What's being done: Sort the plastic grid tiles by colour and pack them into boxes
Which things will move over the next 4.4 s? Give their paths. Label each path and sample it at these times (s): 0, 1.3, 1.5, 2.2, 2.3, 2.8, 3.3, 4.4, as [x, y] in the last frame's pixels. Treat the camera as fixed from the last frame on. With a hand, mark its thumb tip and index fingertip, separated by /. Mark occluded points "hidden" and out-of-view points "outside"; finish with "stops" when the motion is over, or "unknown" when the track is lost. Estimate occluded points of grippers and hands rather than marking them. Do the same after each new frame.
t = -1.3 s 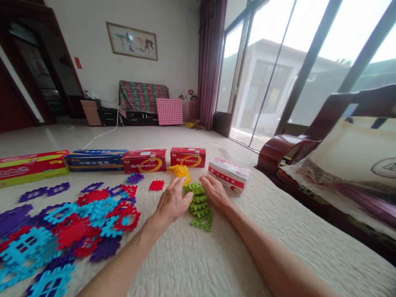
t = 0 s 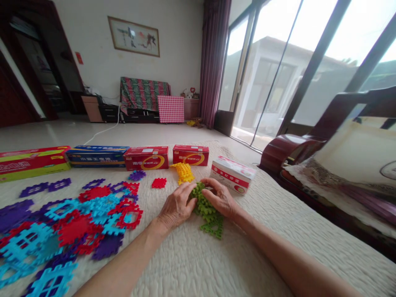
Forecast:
bunch of green grid tiles: [206, 206] [207, 211] [208, 214] [216, 220] [216, 220] [216, 220] [215, 218] [215, 215]
left hand: [193, 198]/[197, 185] [187, 197]/[196, 188] [187, 197]/[197, 189] [189, 198]/[196, 189] [188, 198]/[194, 186] [186, 199]/[191, 191] [182, 197]/[190, 188] [176, 170]/[180, 164]
right hand: [204, 191]/[201, 183] [197, 198]/[199, 188] [202, 202]/[203, 189] [208, 206]/[204, 190] [205, 199]/[204, 187] [202, 195]/[200, 191] [205, 192]/[203, 188] [182, 175]/[184, 164]

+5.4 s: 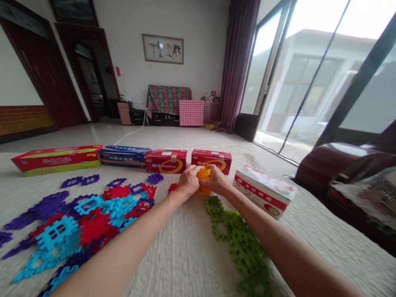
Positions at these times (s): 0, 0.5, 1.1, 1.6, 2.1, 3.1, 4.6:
left hand: [194, 177]/[204, 169] [195, 181]/[207, 175] [191, 184]/[198, 168] [194, 188]/[198, 169] [193, 185]/[200, 171] [190, 181]/[197, 171] [188, 180]/[194, 169]
right hand: [201, 182]/[206, 168] [206, 189]/[211, 176] [205, 186]/[209, 170] [205, 194]/[205, 169] [208, 193]/[203, 174] [205, 199]/[200, 177] [202, 189]/[200, 172]

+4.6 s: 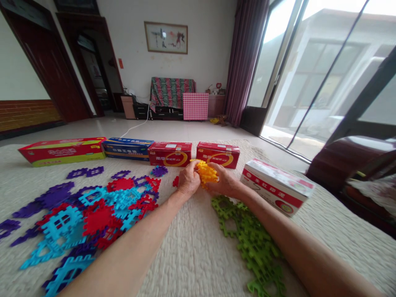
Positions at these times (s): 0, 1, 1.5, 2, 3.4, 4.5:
bunch of green grid tiles: [251, 239] [251, 239] [251, 239] [251, 239] [251, 239] [266, 259]
stack of yellow grid tiles: [206, 173] [201, 179] [201, 188] [202, 190] [199, 191] [196, 194]
left hand: [193, 173]/[200, 162] [190, 168]/[190, 167] [193, 187]/[196, 189] [199, 177]/[204, 165] [201, 178]/[203, 169] [242, 212]/[236, 211]
right hand: [208, 183]/[206, 165] [216, 176]/[207, 169] [210, 189]/[206, 172] [211, 190]/[201, 174] [207, 189]/[204, 171] [265, 258]/[247, 202]

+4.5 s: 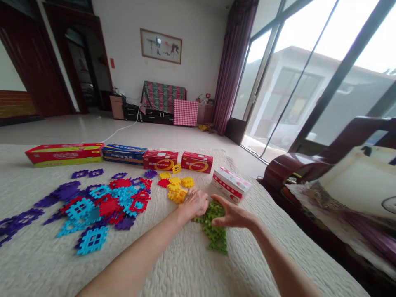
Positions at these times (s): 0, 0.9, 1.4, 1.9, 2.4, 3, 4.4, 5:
bunch of green grid tiles: [212, 223] [170, 233] [155, 213] stops
yellow window grid tile: [177, 168] [177, 168] [177, 168] [177, 168] [177, 168] [177, 168] [176, 168] [188, 172]
left hand: [207, 201]/[204, 202] [171, 212]/[173, 216] [158, 192]/[160, 198] [169, 186]/[175, 186] stops
right hand: [213, 224]/[211, 195] [175, 245]/[166, 218] [158, 223]/[159, 197] [190, 183]/[183, 176] [190, 184]/[184, 181] [190, 182]/[190, 176] [183, 170]/[181, 166] [193, 173]/[193, 172]

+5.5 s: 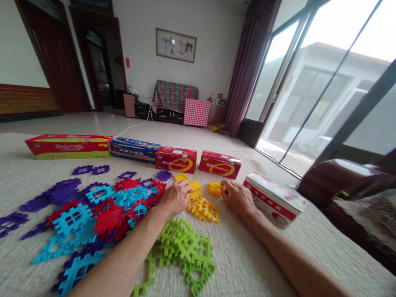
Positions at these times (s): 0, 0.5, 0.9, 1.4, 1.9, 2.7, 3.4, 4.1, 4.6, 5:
yellow grid tile: hidden hidden [208, 212] [208, 211] [220, 196] [215, 186] stops
yellow grid tile: hidden hidden hidden hidden hidden hidden [204, 209] [208, 208] [220, 213] [217, 194]
right hand: [224, 189]/[221, 187] [221, 197]/[215, 186] [214, 196]/[214, 178] [215, 208]/[208, 196] [216, 205]/[215, 190] [212, 194]/[213, 178] [216, 194]/[212, 179] [213, 218]/[209, 208] [220, 220]/[214, 207] [215, 199]/[216, 187]

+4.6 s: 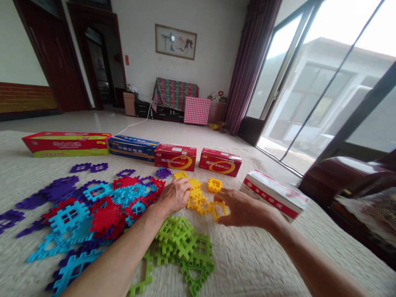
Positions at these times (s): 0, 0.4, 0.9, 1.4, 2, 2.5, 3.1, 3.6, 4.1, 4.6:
yellow grid tile: [220, 211] [216, 191] hidden hidden hidden hidden hidden hidden hidden hidden
yellow grid tile: hidden [202, 205] [202, 205] [211, 199] [215, 192] hidden hidden hidden [216, 192] hidden
yellow frame grid tile: hidden hidden hidden [194, 201] [194, 201] [194, 204] [209, 207] [209, 210] [215, 222] [216, 207]
right hand: [219, 218]/[213, 205] [214, 197]/[215, 185] [213, 209]/[201, 198] [217, 208]/[206, 192] [218, 198]/[213, 183] [198, 212]/[196, 208] [218, 216]/[210, 213] [211, 203]/[207, 210] [214, 214]/[212, 214] [218, 216]/[210, 202]

